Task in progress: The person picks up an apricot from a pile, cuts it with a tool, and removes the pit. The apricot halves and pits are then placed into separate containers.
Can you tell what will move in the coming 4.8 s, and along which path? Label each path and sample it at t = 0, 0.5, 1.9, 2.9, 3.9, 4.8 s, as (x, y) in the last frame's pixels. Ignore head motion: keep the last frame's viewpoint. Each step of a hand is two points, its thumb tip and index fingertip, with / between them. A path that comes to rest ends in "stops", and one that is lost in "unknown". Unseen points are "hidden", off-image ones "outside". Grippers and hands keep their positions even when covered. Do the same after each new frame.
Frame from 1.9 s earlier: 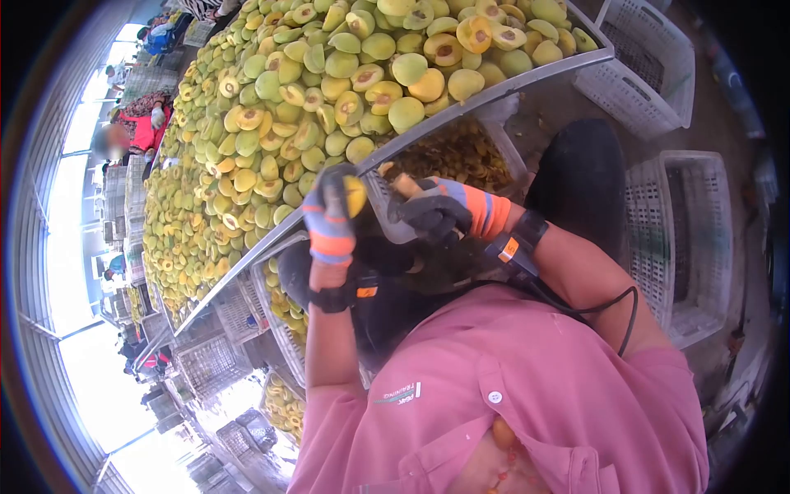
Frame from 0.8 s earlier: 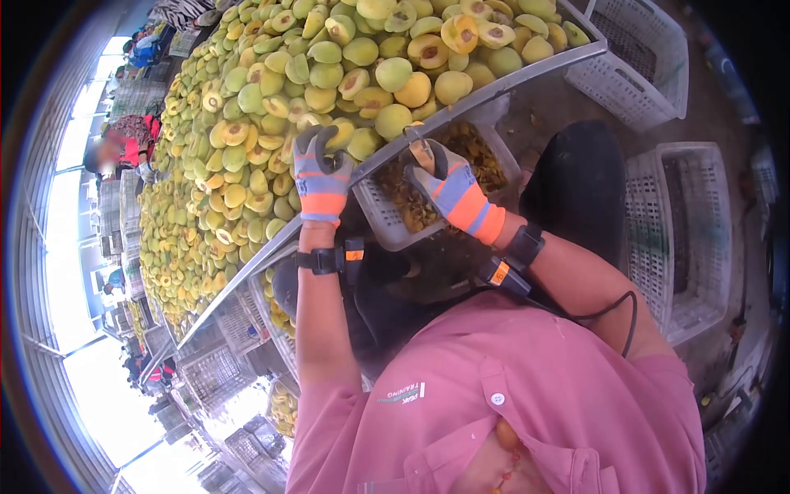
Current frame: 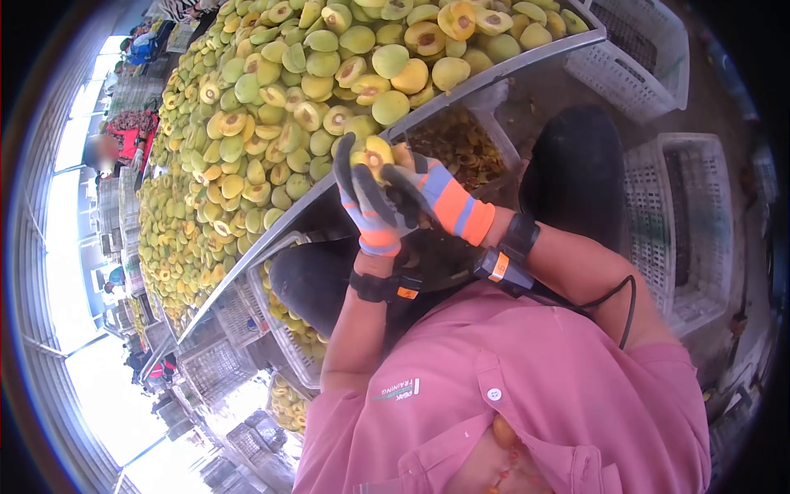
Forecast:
wooden-handled pitting tool: (402, 157) (398, 166) (408, 191) (408, 238) (427, 172) (379, 186)
yellow-green apricot half: (373, 158) (376, 167) (395, 182) (374, 231) hidden hidden
left hand: (373, 164)/(359, 144) (353, 155)/(363, 140) (384, 155)/(390, 162) (391, 227)/(398, 212) (243, 277)/(231, 281) (319, 189)/(326, 167)
right hand: (386, 170)/(388, 180) (397, 188)/(401, 175) (406, 209)/(405, 201) (412, 263)/(413, 272) (407, 164)/(406, 171) (382, 205)/(376, 191)

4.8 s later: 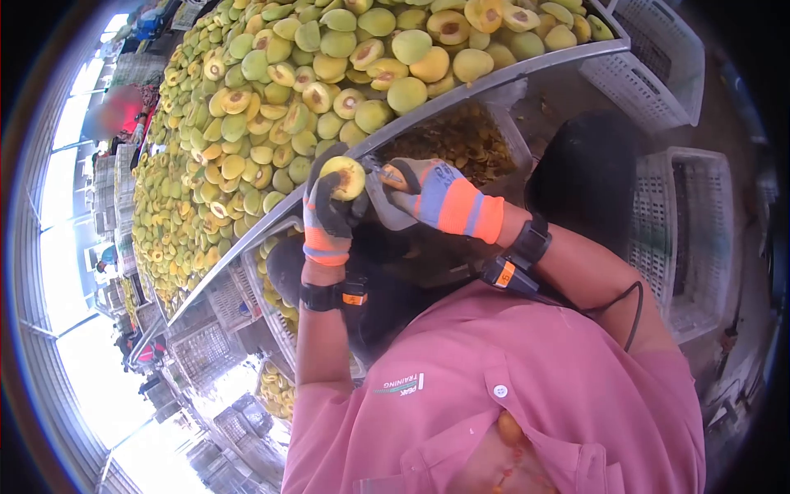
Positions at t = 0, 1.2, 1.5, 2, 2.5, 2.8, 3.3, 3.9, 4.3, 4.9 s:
wooden-handled pitting tool: (393, 175) (416, 191) (418, 178) (425, 188) (424, 171) (438, 146) (430, 120) (449, 129) (417, 158) (416, 174)
yellow-green apricot half: (342, 178) (388, 170) (371, 181) (328, 204) hidden hidden hidden hidden hidden hidden
yellow-green apricot half: hidden hidden hidden hidden hidden (387, 69) (401, 145) (426, 130) (391, 166) (402, 173)
left hand: (330, 174)/(337, 151) (349, 152)/(392, 148) (379, 180)/(369, 156) (333, 196)/(330, 185) (327, 147)/(312, 135) (392, 70)/(376, 50) (390, 146)/(391, 120) (438, 174)/(432, 160) (382, 154)/(383, 139) (376, 155)/(396, 149)
right hand: (394, 196)/(389, 180) (424, 207)/(426, 228) (419, 198)/(413, 194) (433, 201)/(442, 188) (427, 189)/(435, 176) (437, 163)/(439, 151) (416, 145)/(413, 131) (428, 142)/(417, 139) (405, 177)/(394, 178) (413, 194)/(412, 187)

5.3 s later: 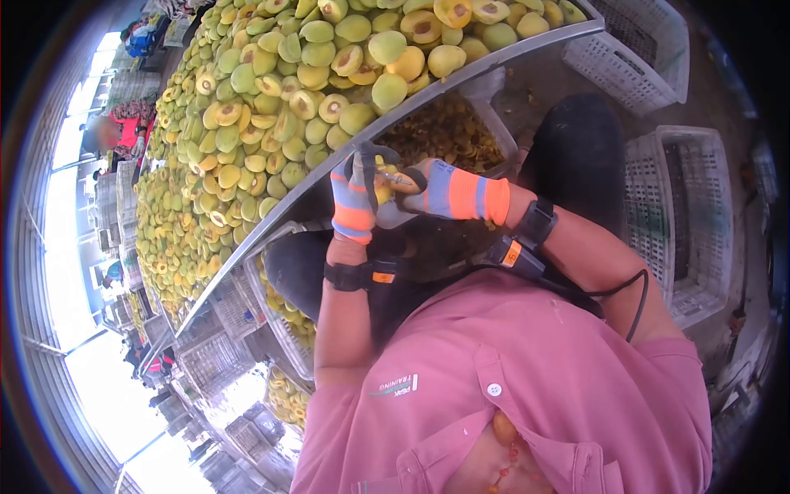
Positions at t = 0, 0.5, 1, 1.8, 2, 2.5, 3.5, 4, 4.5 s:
wooden-handled pitting tool: (401, 182) (397, 187) (411, 166) (403, 166) (394, 148) (389, 151) (397, 166) (398, 179) (396, 190)
yellow-green apricot half: (383, 179) (378, 170) (314, 205) hidden hidden hidden hidden hidden hidden
yellow-green apricot half: hidden hidden hidden (283, 123) (304, 136) (364, 168) (379, 159) (379, 172) (373, 180)
left hand: (369, 149)/(389, 155) (369, 161)/(381, 157) (294, 191)/(300, 183) (297, 127)/(270, 119) (323, 148)/(284, 117) (371, 163)/(350, 139) (373, 153)/(371, 139) (366, 159)/(370, 150) (368, 166)/(370, 153)
right hand: (407, 204)/(406, 199) (396, 215)/(410, 214) (403, 178)/(406, 194) (389, 179)/(406, 193) (376, 161)/(389, 175) (372, 168)/(382, 176) (388, 186)/(391, 187) (396, 198)/(393, 193) (390, 213)/(388, 208)

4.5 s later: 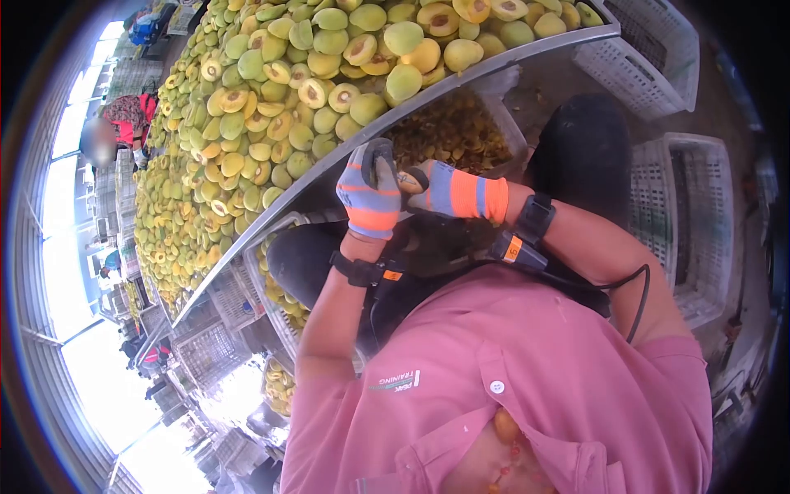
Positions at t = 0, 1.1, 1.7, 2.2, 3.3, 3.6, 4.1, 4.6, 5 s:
wooden-handled pitting tool: (409, 183) (416, 214) (417, 168) (402, 176) (403, 171) (411, 176) (419, 202) (444, 151) (444, 143)
yellow-green apricot half: (386, 172) (390, 204) hidden hidden hidden hidden hidden hidden hidden
yellow-green apricot half: hidden hidden hidden (251, 184) (384, 160) (376, 168) (385, 187) (281, 233) hidden
left hand: (381, 158)/(384, 144) (391, 184)/(405, 176) (234, 206)/(226, 206) (256, 184)/(251, 177) (359, 148)/(376, 144) (387, 156)/(391, 141) (406, 177)/(413, 173) (263, 216)/(264, 207) (247, 177)/(225, 172)
right hand: (402, 207)/(399, 202) (419, 236)/(418, 252) (400, 173)/(401, 185) (392, 195)/(404, 201) (405, 189)/(401, 181) (415, 202)/(416, 203) (423, 225)/(423, 233) (427, 155)/(422, 162) (420, 123)/(413, 127)

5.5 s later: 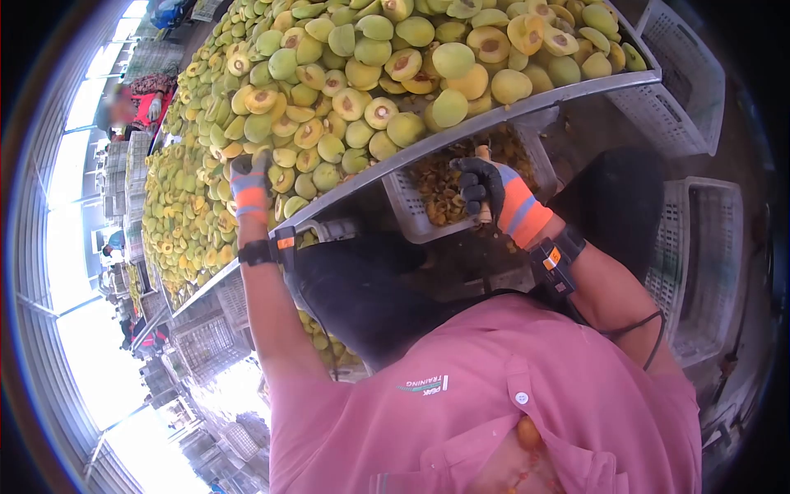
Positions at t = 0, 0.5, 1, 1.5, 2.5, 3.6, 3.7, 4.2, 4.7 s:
wooden-handled pitting tool: (484, 167) (442, 191) (449, 188) (451, 208) (455, 192) (441, 184) (443, 183) (449, 187) (449, 193)
yellow apricot half: (259, 161) (395, 185) (426, 185) (434, 182) hidden hidden hidden hidden hidden
yellow apricot half: hidden hidden hidden hidden hidden (377, 175) (402, 186) (427, 189) (431, 189)
left hand: (263, 152)/(258, 156) (376, 168)/(384, 162) (396, 161)/(417, 156) (423, 174)/(427, 166) (281, 234)/(261, 228) (362, 159)/(371, 154) (387, 168)/(396, 163) (433, 195)/(418, 159) (414, 168)/(423, 159)
right hand: (466, 157)/(463, 169) (436, 212)/(428, 198) (457, 207)/(461, 193) (443, 235)/(442, 229) (440, 207)/(452, 223) (433, 207)/(428, 197) (436, 204)/(432, 194) (450, 204)/(452, 190) (449, 213)/(451, 204)

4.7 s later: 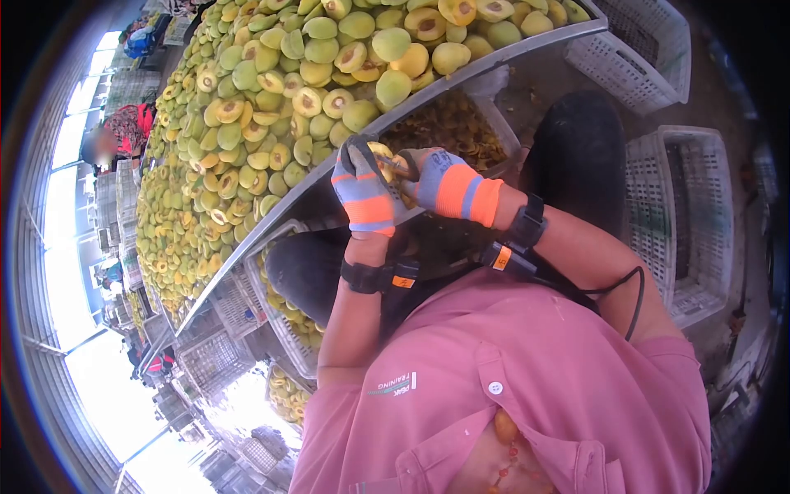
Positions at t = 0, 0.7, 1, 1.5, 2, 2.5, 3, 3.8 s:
wooden-handled pitting tool: (400, 164) (405, 170) (429, 159) (415, 153) (407, 161) (387, 163) (396, 160) (400, 182)
yellow apricot half: (380, 162) (372, 183) (243, 255) hidden hidden hidden hidden hidden
yellow-green apricot half: hidden hidden hidden hidden (279, 145) (337, 167) (374, 163) (382, 168)
left hand: (360, 145)/(370, 137) (379, 179)/(367, 156) (249, 243)/(239, 244) (272, 158)/(259, 165) (288, 142)/(257, 140) (337, 161)/(335, 142) (381, 154)/(362, 134) (368, 159)/(377, 150)
right hand: (401, 182)/(405, 176) (413, 186)/(400, 205) (411, 161)/(410, 170) (400, 167)/(413, 183) (395, 181)/(407, 192) (386, 181)/(387, 168) (399, 179)/(403, 170) (398, 206)/(399, 201)

